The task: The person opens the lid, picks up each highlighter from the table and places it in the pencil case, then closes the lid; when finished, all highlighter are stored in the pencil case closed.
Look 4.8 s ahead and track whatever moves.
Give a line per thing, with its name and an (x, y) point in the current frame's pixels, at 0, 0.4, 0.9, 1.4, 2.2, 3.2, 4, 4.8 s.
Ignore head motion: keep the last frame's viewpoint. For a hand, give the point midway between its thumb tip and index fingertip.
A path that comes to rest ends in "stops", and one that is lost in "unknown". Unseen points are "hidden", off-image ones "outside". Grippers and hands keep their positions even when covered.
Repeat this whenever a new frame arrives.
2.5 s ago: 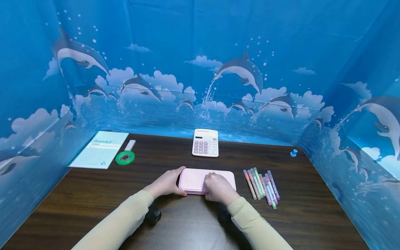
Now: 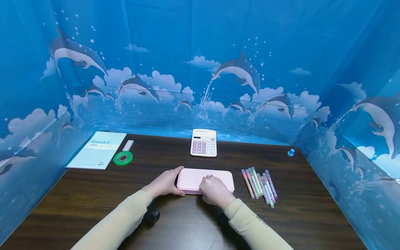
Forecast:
right hand: (202, 190) (203, 189) (206, 176) (217, 167) (226, 156) (228, 155) (262, 176) (270, 186)

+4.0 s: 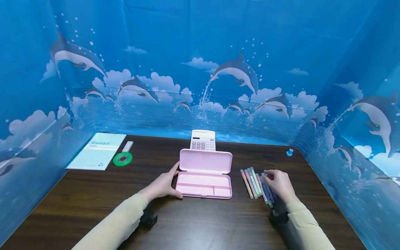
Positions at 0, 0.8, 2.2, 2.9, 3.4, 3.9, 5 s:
purple highlighter: hidden (272, 184) (246, 174) (222, 177) (208, 179) stops
right hand: (260, 176) (269, 185) (245, 177) (220, 179) (207, 180) (207, 177) (258, 180)

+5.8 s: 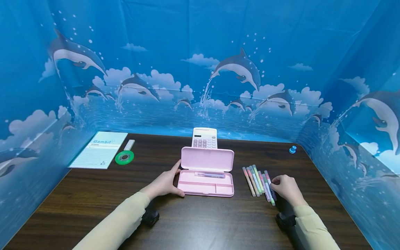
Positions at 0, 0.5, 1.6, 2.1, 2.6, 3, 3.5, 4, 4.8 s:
pink highlighter: (271, 185) (272, 184) (250, 173) (233, 174) (215, 177) (211, 180) stops
right hand: (268, 186) (269, 186) (249, 175) (229, 176) (212, 179) (208, 177) (222, 174) (250, 176) (265, 186)

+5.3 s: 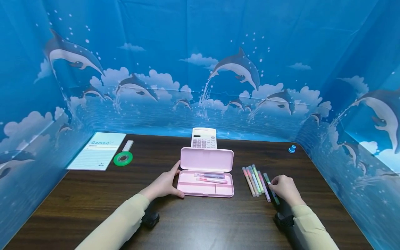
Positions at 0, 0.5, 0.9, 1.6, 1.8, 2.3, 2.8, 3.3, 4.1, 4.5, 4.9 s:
green highlighter: (272, 189) (271, 186) (265, 179) (244, 176) (237, 176) (218, 177) (211, 178) stops
right hand: (267, 187) (266, 185) (260, 181) (240, 178) (233, 177) (217, 178) (207, 178) (210, 176) (237, 176) (253, 179) (260, 184)

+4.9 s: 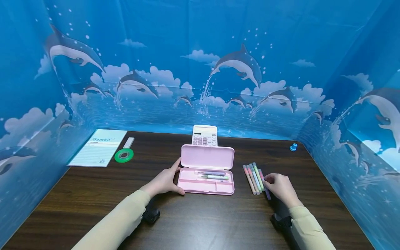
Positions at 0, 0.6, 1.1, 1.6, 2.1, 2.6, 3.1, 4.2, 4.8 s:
magenta highlighter: (265, 185) (265, 184) (268, 183) (268, 179) (257, 175) (244, 175) (228, 174) (212, 173) (213, 174)
right hand: (260, 182) (261, 183) (265, 184) (266, 182) (255, 179) (242, 177) (226, 175) (213, 173) (241, 173)

